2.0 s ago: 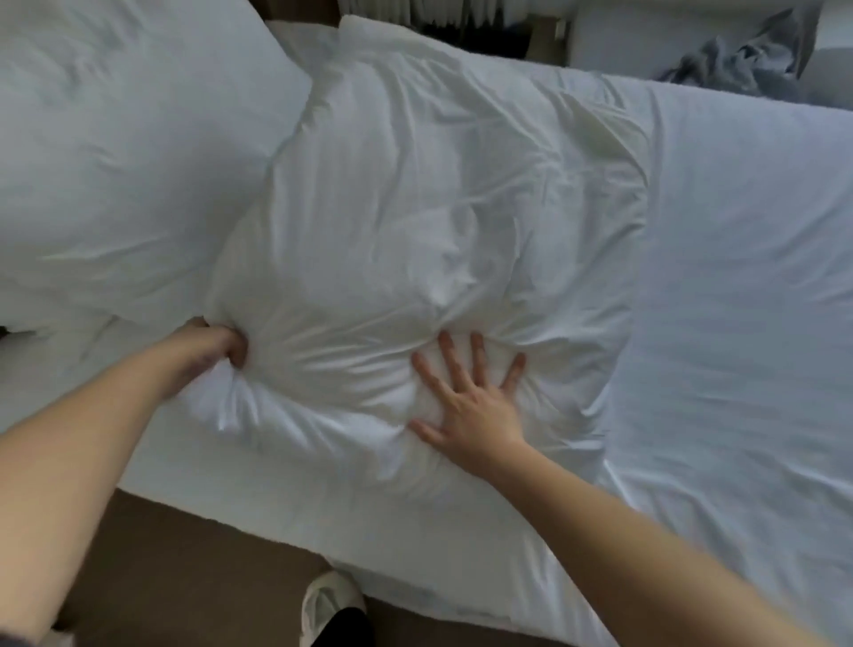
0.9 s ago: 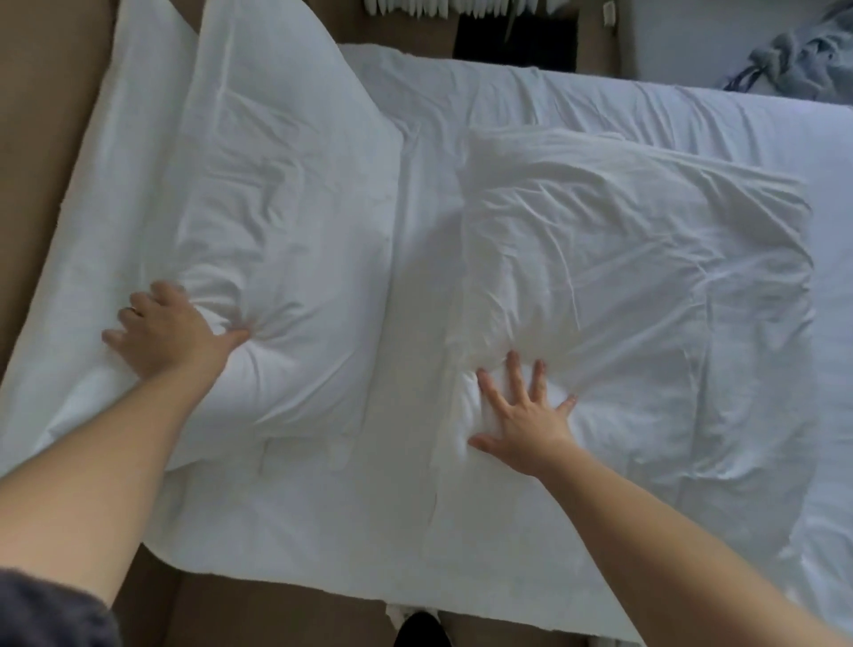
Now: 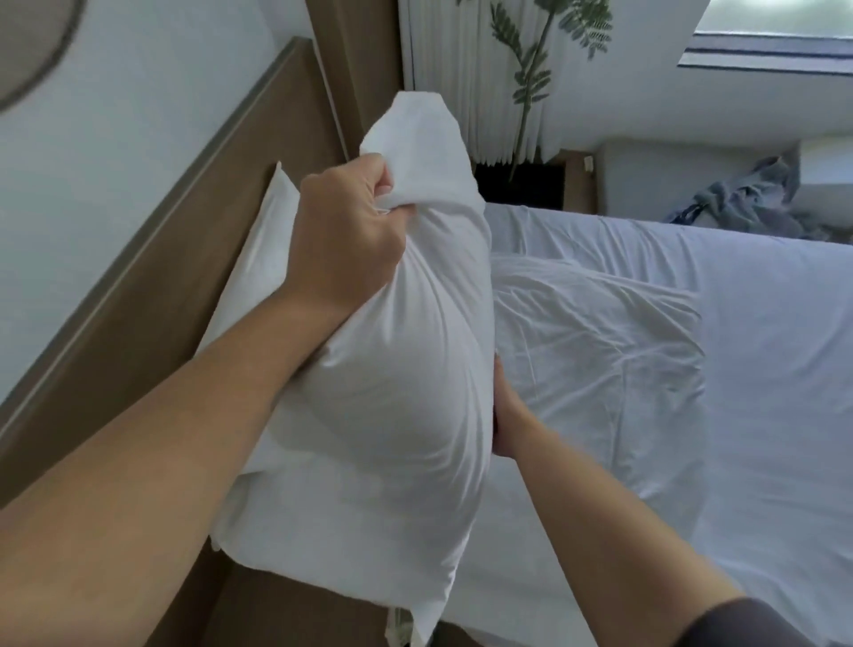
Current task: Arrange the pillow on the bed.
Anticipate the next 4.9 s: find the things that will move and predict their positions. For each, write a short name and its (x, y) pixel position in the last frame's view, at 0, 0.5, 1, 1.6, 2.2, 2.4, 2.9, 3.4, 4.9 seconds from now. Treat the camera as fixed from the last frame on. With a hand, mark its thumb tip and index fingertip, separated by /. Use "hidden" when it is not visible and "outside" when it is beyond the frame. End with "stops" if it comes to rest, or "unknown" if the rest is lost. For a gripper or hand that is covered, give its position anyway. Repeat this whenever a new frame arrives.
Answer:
white pillow: (393, 367) (549, 300) (551, 429) (602, 366) stops
white pillow: (260, 253) (260, 253) (260, 253) (260, 253) (260, 253) (268, 326) (287, 352) (442, 344) (622, 438)
left hand: (403, 200)/(373, 217) (554, 202)/(503, 231) (507, 439)/(468, 417) (421, 433)/(400, 404) (251, 389)/(196, 369) (251, 384)/(229, 386) (279, 306)/(271, 302) (438, 163)/(400, 111) (694, 525)/(665, 454)
right hand: (491, 342)/(452, 380) (754, 297)/(697, 314) (665, 428)/(687, 441) (544, 415)/(573, 382) (338, 416)/(347, 390) (339, 421)/(349, 396) (345, 355)/(329, 375) (516, 327)/(500, 325) (706, 398)/(719, 387)

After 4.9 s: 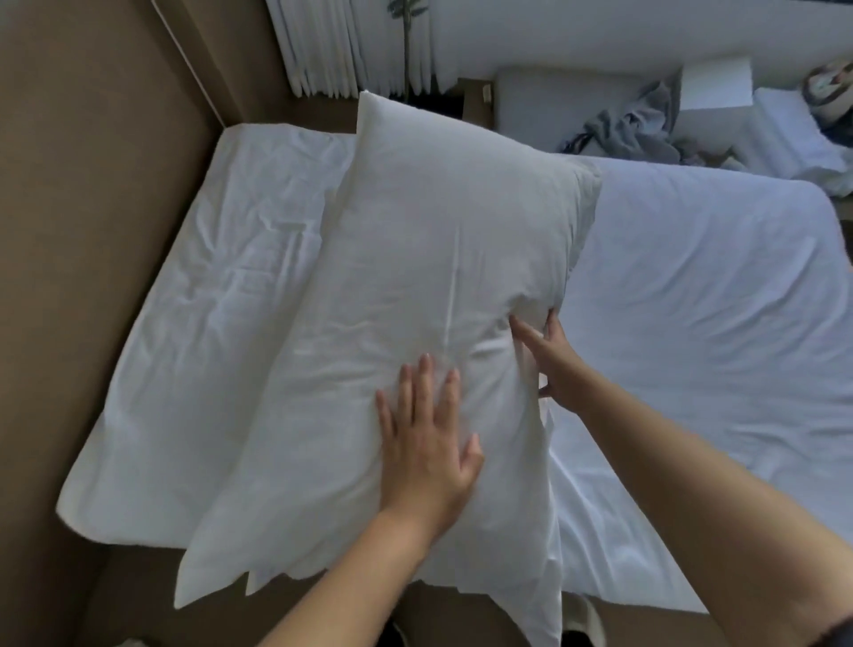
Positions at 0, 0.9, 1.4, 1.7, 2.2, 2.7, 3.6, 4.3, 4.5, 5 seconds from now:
folded white duvet: hidden (525, 330) (494, 328) (467, 320) (430, 307) (449, 314) (453, 326) (453, 316) (454, 313) (452, 326)
white pillow: (273, 576) (489, 464) (436, 436) (395, 407) (333, 381) (366, 399) (394, 421) (378, 362) (380, 346) (374, 353)
white pillow: (420, 360) (381, 373) (346, 375) (293, 386) (215, 384) (230, 349) (265, 367) (297, 312) (301, 299) (278, 295)
left hand: (472, 436)/(451, 370) (547, 491)/(537, 451) (485, 470)/(495, 442) (445, 461)/(456, 431) (392, 433)/(402, 409) (414, 458)/(424, 425) (443, 476)/(430, 436) (405, 442)/(393, 423) (417, 428)/(401, 419) (403, 412)/(391, 408)
right hand: (505, 312)/(539, 303) (536, 386)/(540, 352) (497, 357)/(494, 342) (463, 354)/(452, 336) (400, 336)/(395, 326) (420, 337)/(427, 322) (434, 334)/(449, 323) (465, 266)/(473, 262) (475, 263)/(456, 262) (447, 278)/(459, 263)

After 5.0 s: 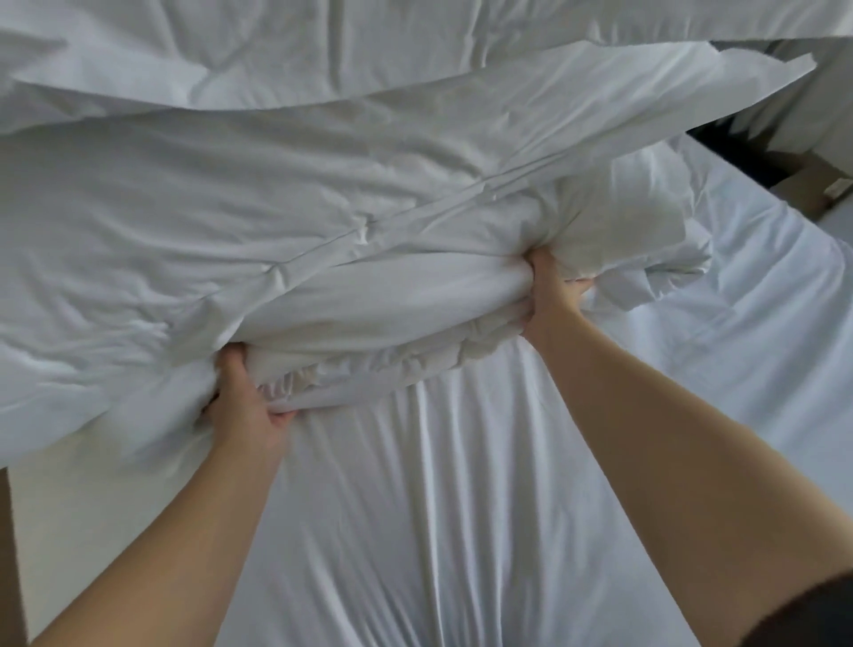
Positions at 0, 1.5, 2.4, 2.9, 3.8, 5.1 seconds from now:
folded white duvet: (453, 300) (347, 81) outside stops
white pillow: (293, 200) outside outside outside outside outside
white pillow: (293, 47) hidden outside outside outside outside
left hand: (246, 332)/(261, 322) (231, 250)/(247, 322) outside outside outside outside
right hand: (528, 239)/(578, 262) (485, 153)/(519, 190) outside outside outside outside

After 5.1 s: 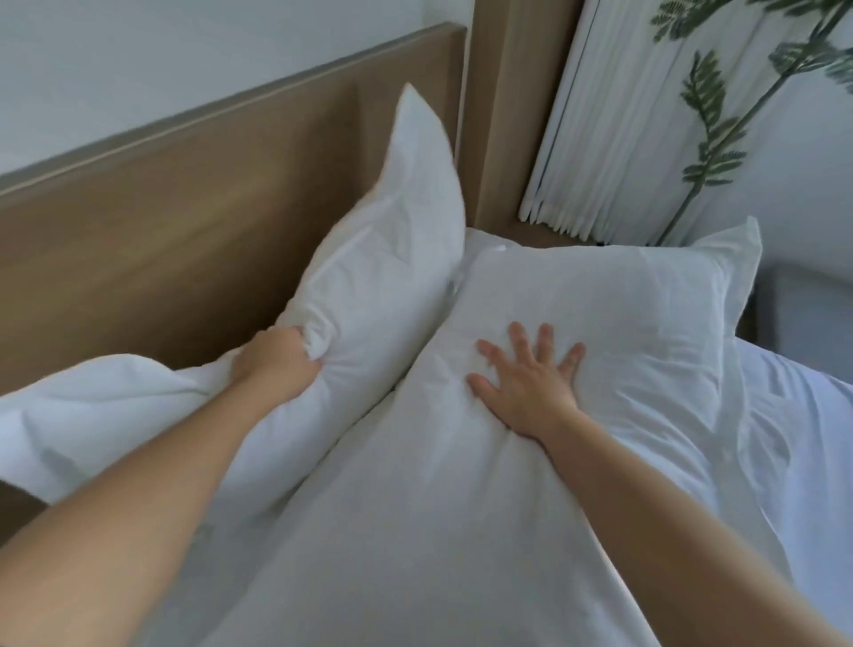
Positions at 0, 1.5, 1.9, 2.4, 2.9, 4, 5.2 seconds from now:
folded white duvet: (762, 427) (762, 427) (762, 427) (762, 427) (762, 427) (475, 513) (542, 504)
white pillow: (320, 334) (656, 517) (628, 497) (668, 387) (668, 387) hidden hidden
left hand: (319, 350)/(303, 351) (755, 453)/(601, 427) (551, 416)/(473, 359) (334, 531)/(327, 499) (313, 548)/(287, 519) (333, 454)/(345, 477) (429, 460)/(428, 467)
right hand: (471, 374)/(482, 340) outside (662, 271)/(684, 227) (374, 414)/(388, 396) (346, 507)/(338, 445) (404, 379)/(418, 373) (463, 363)/(470, 357)

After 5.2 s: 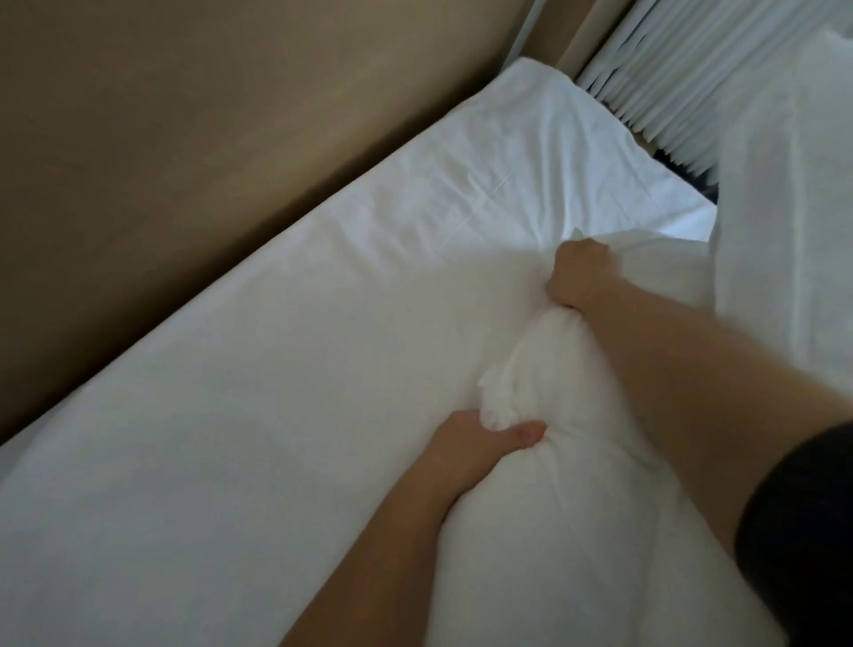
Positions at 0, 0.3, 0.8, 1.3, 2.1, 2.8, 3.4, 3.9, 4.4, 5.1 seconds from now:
folded white duvet: (560, 454) (566, 453) (597, 427) (571, 436) (560, 442) (311, 285) (303, 364) (234, 378) (203, 327) outside
white pillow: (780, 267) (780, 267) (780, 267) (780, 267) (780, 267) (564, 287) (542, 341) (493, 372) (483, 336) (535, 367)
left hand: (539, 436)/(517, 438) (549, 433)/(511, 434) (589, 452)/(514, 415) (542, 433)/(519, 438) (550, 429)/(525, 420) (323, 181)/(295, 225) unknown
right hand: (566, 277)/(571, 269) (572, 258)/(571, 258) (559, 256)/(555, 258) (614, 332)/(592, 327) (596, 291)/(571, 292) (424, 92)/(407, 91) (395, 182)/(375, 179) (343, 169)/(323, 173) (302, 94)/(301, 113) outside

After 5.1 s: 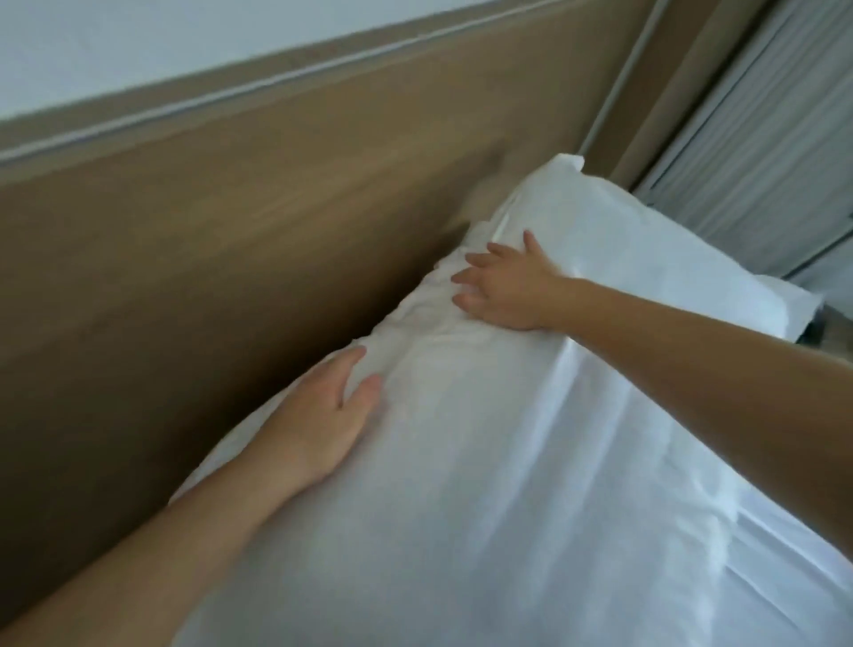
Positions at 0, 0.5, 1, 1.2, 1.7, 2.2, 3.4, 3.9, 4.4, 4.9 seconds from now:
folded white duvet: (446, 273) (446, 273) (676, 480) (701, 479) (665, 456) (682, 461) (665, 570) (665, 570) (665, 570) hidden
white pillow: (507, 440) (500, 430) (527, 427) (539, 443) (527, 438) (532, 440) (562, 471) stops
left hand: (377, 367)/(367, 333) (734, 626)/(740, 526) (565, 551)/(587, 527) outside outside outside outside outside outside unknown
right hand: (455, 293)/(450, 274) (718, 478)/(734, 446) (651, 515)/(654, 520) (664, 511)/(679, 519) (635, 460)/(643, 465) (663, 444)/(671, 450) outside outside outside outside

